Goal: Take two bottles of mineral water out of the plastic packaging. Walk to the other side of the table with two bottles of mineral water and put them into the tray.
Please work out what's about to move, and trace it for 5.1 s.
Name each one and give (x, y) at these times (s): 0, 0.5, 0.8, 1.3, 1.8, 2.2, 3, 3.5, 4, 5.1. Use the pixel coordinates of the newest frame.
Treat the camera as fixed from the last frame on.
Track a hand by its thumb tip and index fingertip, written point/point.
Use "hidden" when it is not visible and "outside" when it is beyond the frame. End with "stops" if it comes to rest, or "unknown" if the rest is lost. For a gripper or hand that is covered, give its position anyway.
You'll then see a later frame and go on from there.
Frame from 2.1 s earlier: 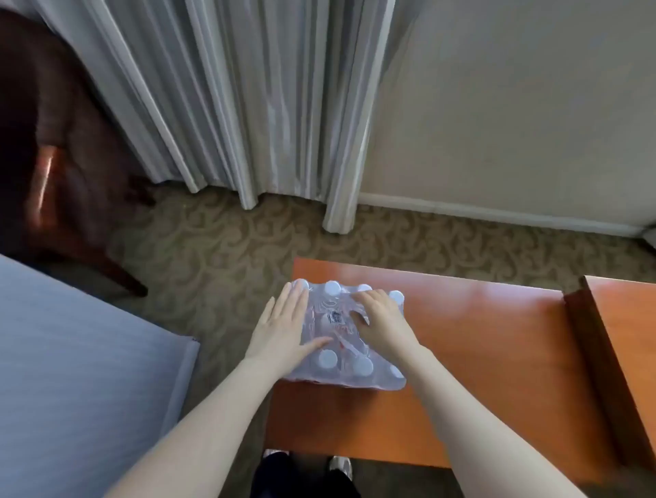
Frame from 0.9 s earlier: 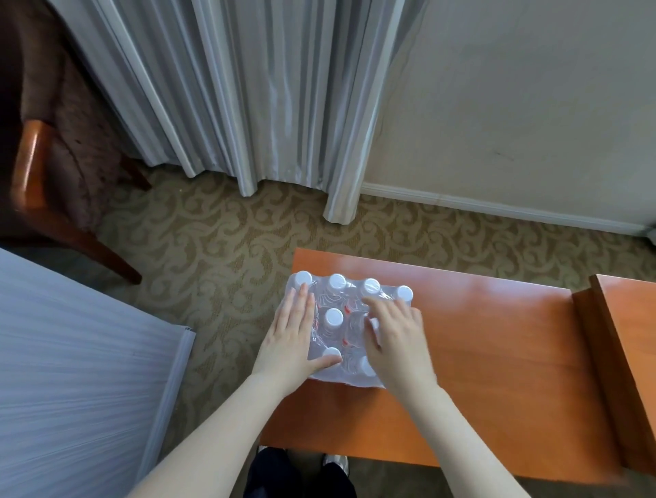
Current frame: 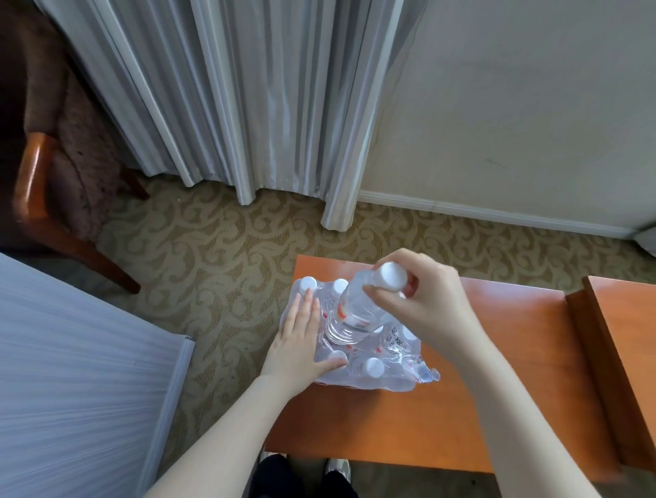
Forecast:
clear water bottle with white cap: (361, 306) (378, 315) (350, 302) (311, 276) (313, 272) (310, 259) outside hidden hidden hidden
clear water bottle with white cap: (376, 331) (376, 331) (376, 331) (362, 329) (369, 317) (421, 258) outside hidden hidden hidden
left hand: (349, 357)/(312, 294) (422, 313)/(419, 273) (385, 268)/(377, 260) (341, 246)/(330, 242) (345, 237)/(332, 236) (353, 206)/(337, 212) outside unknown
right hand: (366, 290)/(378, 282) (370, 286)/(386, 278) (357, 246)/(372, 226) (362, 332)/(369, 318) (362, 309)/(381, 316) (445, 187)/(454, 209) outside unknown

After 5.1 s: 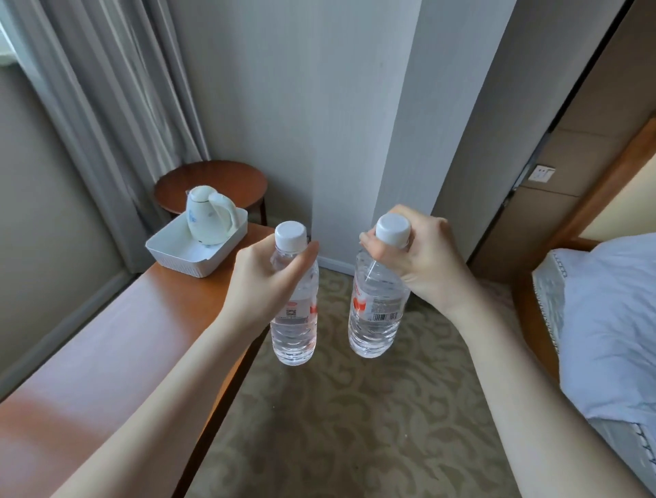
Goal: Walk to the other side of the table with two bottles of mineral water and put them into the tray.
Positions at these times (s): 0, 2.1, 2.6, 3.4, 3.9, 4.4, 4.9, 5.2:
clear water bottle with white cap: (293, 298) hidden hidden (190, 203) (167, 218) (163, 220) stops
clear water bottle with white cap: (378, 291) hidden hidden (204, 186) (175, 205) (172, 210) stops

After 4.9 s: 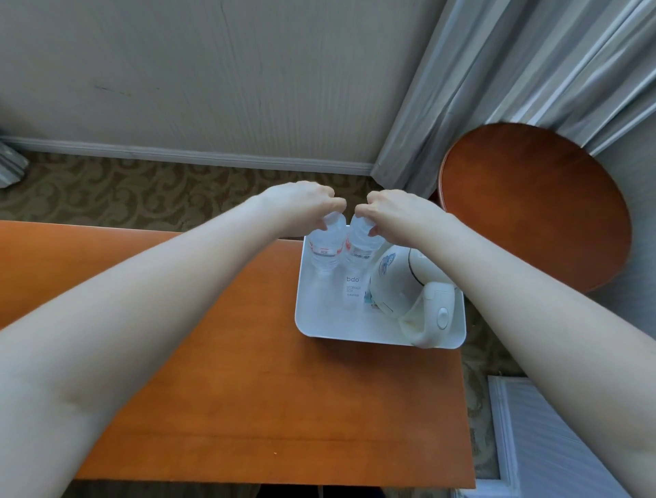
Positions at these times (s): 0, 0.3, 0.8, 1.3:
left hand: (325, 220)/(335, 207) (338, 217)/(322, 204) (348, 214)/(331, 212) (350, 216)/(331, 211)
right hand: (371, 223)/(363, 211) (361, 220)/(376, 210) stops

